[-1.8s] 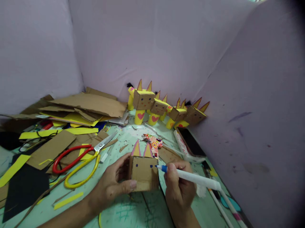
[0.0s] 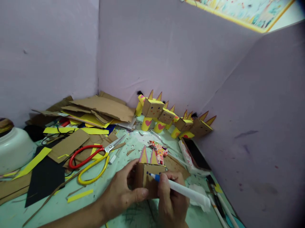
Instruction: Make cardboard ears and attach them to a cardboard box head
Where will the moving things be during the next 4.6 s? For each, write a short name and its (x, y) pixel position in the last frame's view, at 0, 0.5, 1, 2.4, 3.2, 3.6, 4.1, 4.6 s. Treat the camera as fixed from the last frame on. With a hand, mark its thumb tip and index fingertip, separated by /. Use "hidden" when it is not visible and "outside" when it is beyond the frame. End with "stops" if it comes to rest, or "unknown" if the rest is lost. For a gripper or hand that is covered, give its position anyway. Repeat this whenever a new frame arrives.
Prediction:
white marker with blue tip: (179, 188) (179, 188) (180, 189) (176, 188) (176, 188) (176, 187) (176, 186) (207, 199)

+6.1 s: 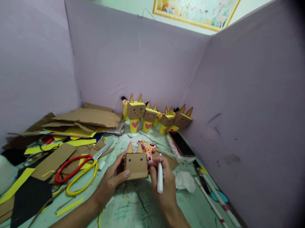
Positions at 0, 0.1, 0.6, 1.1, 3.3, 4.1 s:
cardboard box head with pointed ears: (136, 165) (136, 166) (137, 167) (138, 168) (126, 164) (125, 165)
white marker with blue tip: (160, 175) (160, 176) (180, 165) (182, 178) (229, 201) (183, 185)
left hand: (129, 168)/(128, 151) (129, 168)/(128, 152) (130, 171)/(129, 152) (131, 172)/(129, 152) (130, 171)/(113, 145) (113, 203)/(109, 212)
right hand: (153, 165)/(152, 163) (153, 164)/(152, 162) (164, 156)/(157, 158) (167, 163)/(165, 166) (209, 183)/(207, 181) (171, 180)/(162, 174)

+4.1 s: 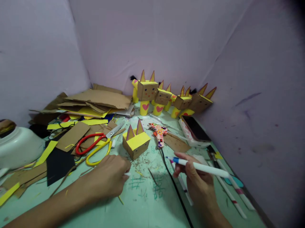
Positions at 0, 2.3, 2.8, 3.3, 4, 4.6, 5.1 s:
white marker with blue tip: (199, 167) (241, 184) (225, 177) (209, 169) (183, 182) (183, 180) (184, 182)
plain white marker cap: (127, 174) hidden (147, 183) (147, 178) stops
white marker cap with blue end: (113, 144) (113, 144) (113, 144) (123, 154) (142, 176) (142, 171) (139, 179)
right hand: (186, 161)/(175, 155) (219, 172)/(221, 162) unknown

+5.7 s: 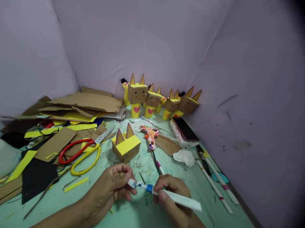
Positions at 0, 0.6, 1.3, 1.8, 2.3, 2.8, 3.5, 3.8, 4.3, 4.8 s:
cardboard box head with pointed ears: (126, 148) (126, 148) (126, 148) (126, 148) (126, 148) (127, 147) (136, 143) (138, 149) (138, 152) (143, 154)
white marker with blue tip: (172, 197) (165, 194) (171, 200) (218, 177) (217, 179) (213, 172) stops
white marker with pink tip: (161, 169) (161, 169) (161, 169) (161, 169) (161, 169) (169, 185) (188, 154) (184, 161) (155, 162) (155, 165)
white marker cap with blue end: (132, 183) (138, 189) (139, 195) (203, 148) hidden hidden hidden hidden hidden hidden
left hand: (139, 174)/(131, 175) (142, 179)/(138, 190) (144, 183)/(132, 201) unknown
right hand: (157, 191)/(153, 195) (152, 188)/(149, 195) (152, 198)/(146, 199) (211, 180)/(200, 166) (203, 166)/(194, 159) (165, 174)/(165, 178) (183, 147)/(176, 147) (170, 149)/(163, 152) (138, 169)/(152, 131) (143, 168)/(156, 135)

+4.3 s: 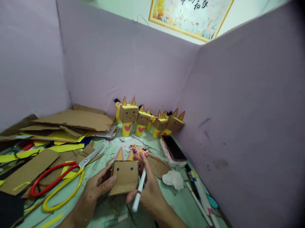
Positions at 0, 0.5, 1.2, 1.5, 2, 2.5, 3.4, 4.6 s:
cardboard box head with pointed ears: (125, 176) (130, 179) (131, 179) (130, 181) stops
white marker with pink tip: (140, 189) (142, 191) (167, 203) (155, 198) (154, 189) (172, 196) (162, 194) (160, 196)
left hand: (116, 173)/(119, 161) (123, 190)/(127, 166) (125, 191)/(127, 167) (125, 189)/(123, 166) (127, 190)/(124, 165) (127, 189)/(127, 166) stops
right hand: (123, 198)/(141, 153) (129, 195)/(145, 156) (146, 185)/(142, 188) (134, 187)/(132, 184) (134, 182)/(131, 184) (154, 184)/(153, 187) (147, 184)/(144, 190) (145, 185)/(143, 192)

